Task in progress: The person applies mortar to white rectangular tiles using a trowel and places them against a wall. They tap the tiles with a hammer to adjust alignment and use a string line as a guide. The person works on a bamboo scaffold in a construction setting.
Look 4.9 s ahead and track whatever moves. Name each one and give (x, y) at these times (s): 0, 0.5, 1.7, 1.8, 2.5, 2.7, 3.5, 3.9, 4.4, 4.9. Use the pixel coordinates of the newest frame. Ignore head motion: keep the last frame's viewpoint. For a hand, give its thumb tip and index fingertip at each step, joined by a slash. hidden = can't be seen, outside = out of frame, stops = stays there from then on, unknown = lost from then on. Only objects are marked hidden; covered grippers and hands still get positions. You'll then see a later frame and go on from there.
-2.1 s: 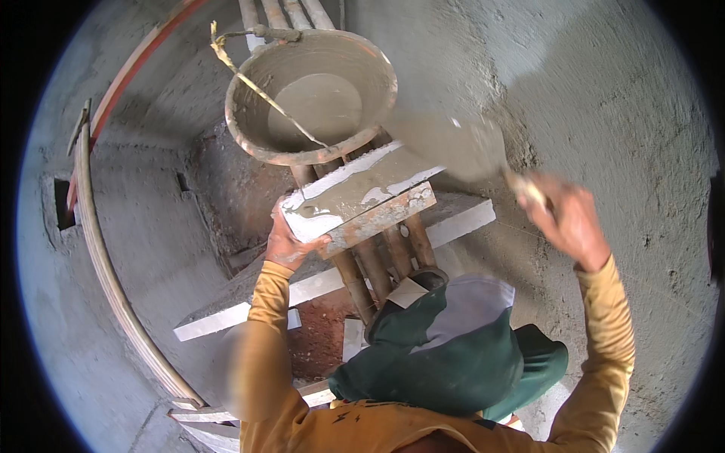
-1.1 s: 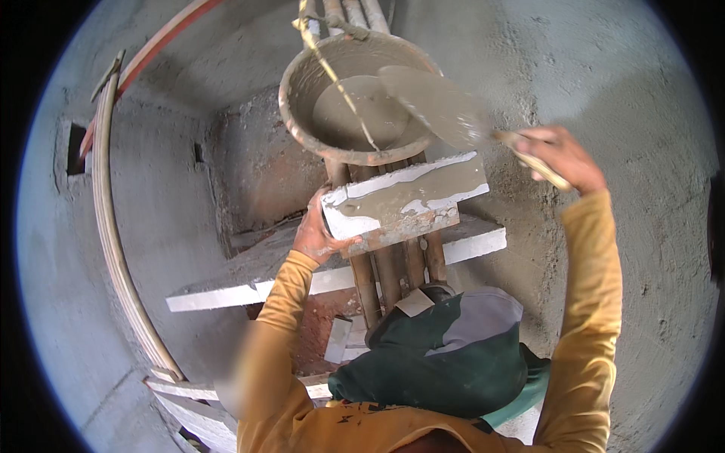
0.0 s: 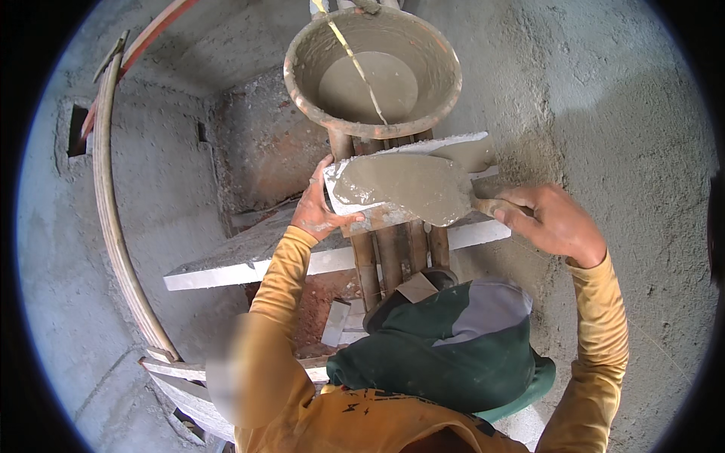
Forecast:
pointed trowel with wooden handle: (436, 195) (477, 200) (534, 239) (535, 241) (434, 79) (408, 83) (448, 87) (523, 73) (504, 167) (513, 89)
white rectangular block: (402, 176) (410, 173) (419, 161) (418, 162) (399, 181) (389, 188) (390, 169) (401, 164) (423, 163) (383, 176)
left hand: (361, 221)/(327, 157) (360, 222)/(326, 160) (442, 189)/(454, 114) (436, 183)/(455, 111) (352, 250)/(310, 181) (353, 259)/(306, 198) (349, 235)/(296, 163) (365, 221)/(267, 101) (396, 212)/(281, 101) (358, 246)/(262, 160)
right hand: (501, 213)/(502, 206) (532, 238)/(533, 225) (545, 275)/(538, 270) (545, 277)/(538, 272) (471, 97)/(474, 95) (427, 89)/(430, 88) (500, 117)/(492, 120) (588, 166)/(584, 131) (532, 230)/(555, 206) (542, 167)/(548, 139)

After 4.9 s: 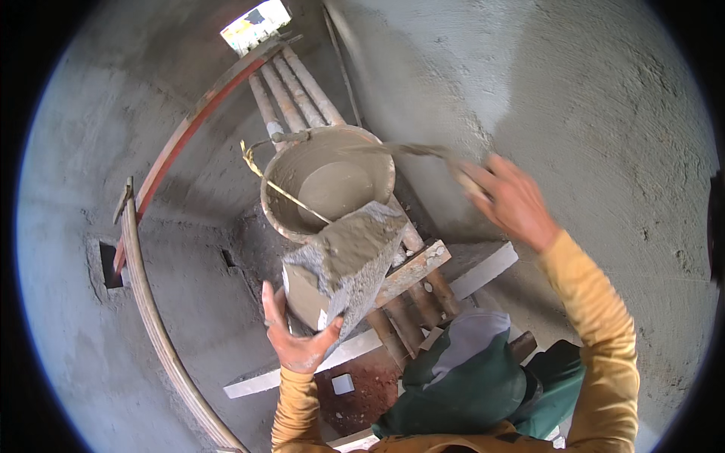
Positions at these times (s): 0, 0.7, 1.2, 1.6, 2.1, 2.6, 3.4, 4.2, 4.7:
pointed trowel with wooden handle: (419, 152) (357, 194) (386, 250) (404, 235) (353, 187) (371, 171) stops
white rectangular block: (343, 270) (325, 297) (338, 282) (339, 281) (336, 291) (412, 268) (525, 277) (496, 269) (502, 253)
left hand: (343, 322)/(261, 283) (330, 347)/(254, 320) (339, 319)/(266, 287) (335, 316)/(259, 284) (331, 331)/(256, 290) (396, 316)/(313, 232) (472, 257)/(454, 226) (491, 317)/(478, 278) (501, 292)/(490, 258)
right hand: (477, 198)/(471, 172) (386, 190)/(390, 189) (451, 275)/(437, 251) (463, 274)/(458, 248) (376, 170)/(378, 175) (466, 276)/(462, 245) (531, 300)/(556, 299) (500, 264)/(526, 272) (500, 252)/(522, 267)

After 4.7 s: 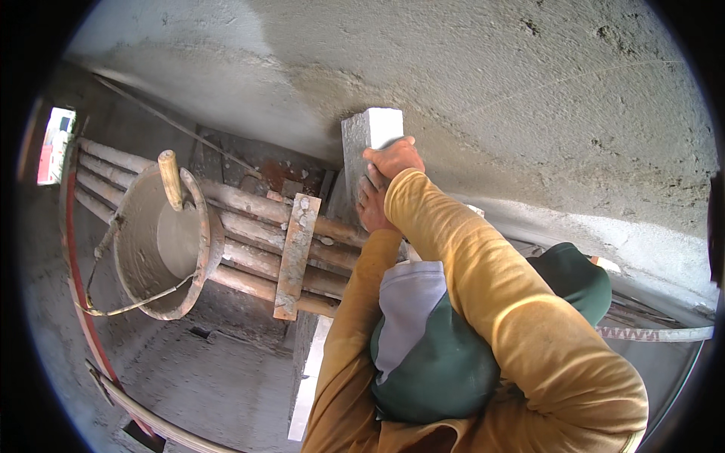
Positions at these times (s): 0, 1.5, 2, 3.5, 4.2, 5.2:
white rectangular block: (374, 153) (392, 166) (394, 161) (381, 174) stops
left hand: (403, 189)/(367, 166) (400, 216)/(369, 173) (402, 215)/(366, 179) (376, 214)/(341, 191) (380, 237)/(338, 206) (380, 236)/(347, 206)
right hand: (369, 154)/(408, 150) (381, 163)/(425, 156) (378, 158)/(422, 151) (388, 179)/(403, 170) (367, 184)/(414, 163) (371, 183)/(418, 167)

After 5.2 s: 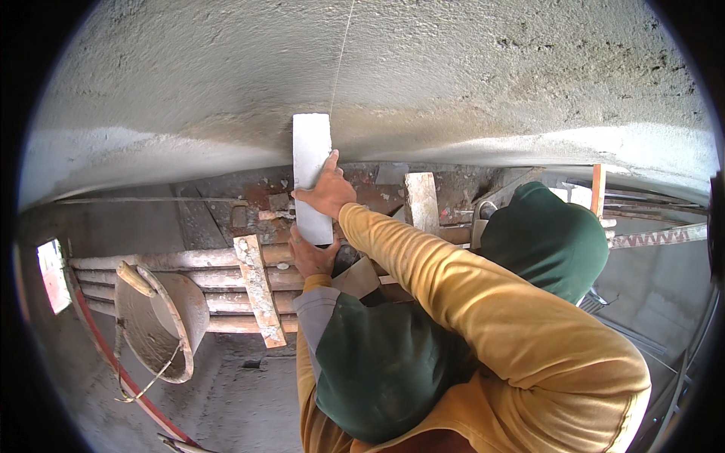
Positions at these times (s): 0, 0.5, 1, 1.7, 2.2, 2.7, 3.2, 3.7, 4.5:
left hand: (336, 237)/(293, 223) (339, 236)/(297, 222) (345, 232)/(299, 216) (291, 243)/(285, 234) (338, 245)/(284, 227) (330, 237)/(283, 230) stops
right hand: (298, 196)/(344, 154) (312, 188)/(322, 148) (320, 182)/(325, 148) (328, 176)/(328, 146) (347, 161)/(348, 135) (318, 179)/(320, 142) (318, 179)/(320, 141) (321, 178)/(322, 141) (457, 156)/(454, 136)

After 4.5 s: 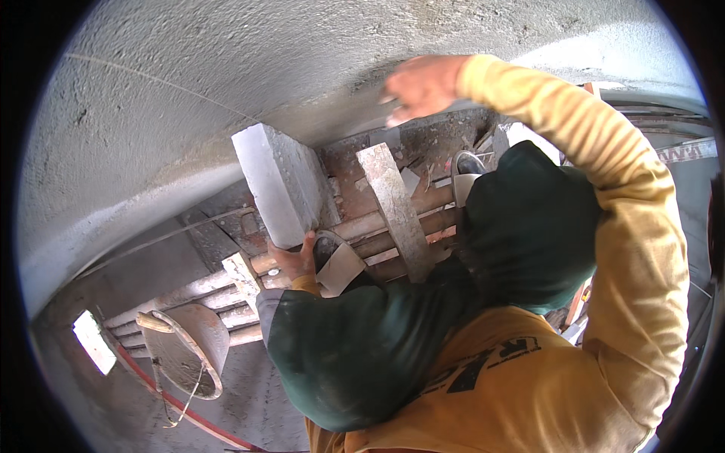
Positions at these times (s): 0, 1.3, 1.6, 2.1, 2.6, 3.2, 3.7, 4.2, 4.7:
white rectangular block: (281, 183) (280, 176) (279, 173) (279, 184) (276, 181) (279, 156) (282, 180) (278, 179) (280, 172)
metal-handled hatchet hammer: hidden (522, 199) (492, 193) (414, 180) (295, 169) (260, 188) (251, 199) (272, 209) (267, 211)
left hand: (309, 232)/(273, 233) (290, 230)/(256, 218) (301, 231)/(267, 224) (301, 229)/(268, 226) (303, 231)/(284, 241) (316, 227)/(293, 226) (318, 218)/(292, 221) stops
right hand: (393, 122)/(389, 99) (608, 207)/(612, 210) (535, 225)/(536, 227) (561, 221)/(564, 217) (364, 138)/(353, 125) (267, 217)/(266, 210) (241, 196)/(246, 189) (259, 205)/(262, 200) (255, 209)/(260, 200)

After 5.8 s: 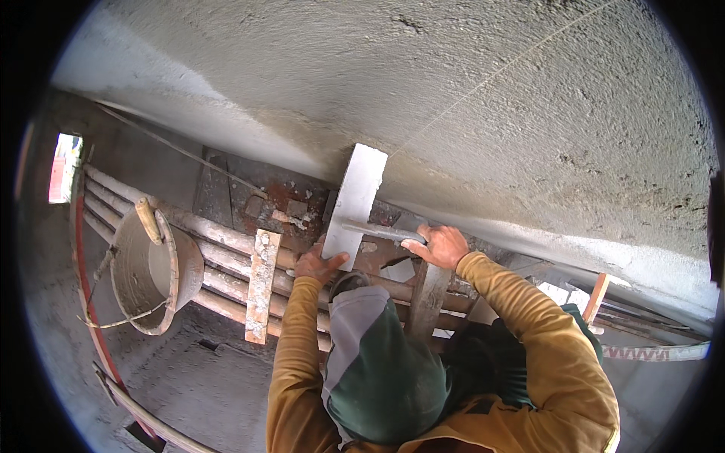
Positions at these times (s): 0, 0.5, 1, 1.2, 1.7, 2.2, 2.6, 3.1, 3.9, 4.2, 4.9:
metal-handled hatchet hammer: (379, 231) (391, 217) (392, 213) (385, 225) (394, 208) (376, 295) (358, 287) (359, 285) (458, 225) (483, 244) outside
left hand: (348, 257)/(326, 238) (345, 257)/(325, 248) (346, 257)/(324, 240) (347, 258)/(325, 239) (345, 254)/(325, 245) (334, 245)/(320, 239) (340, 247)/(319, 240) (342, 248)/(321, 238) (265, 375)/(268, 350) (480, 433)/(418, 402) outside
right hand: (405, 244)/(422, 235) (408, 235)/(430, 224) (411, 221)/(432, 210) (412, 230)/(432, 218) (412, 221)/(432, 210) (406, 305)/(410, 289) (387, 304)/(388, 287) (385, 301)/(386, 284) (494, 253)/(509, 241) (507, 287)/(517, 274) outside

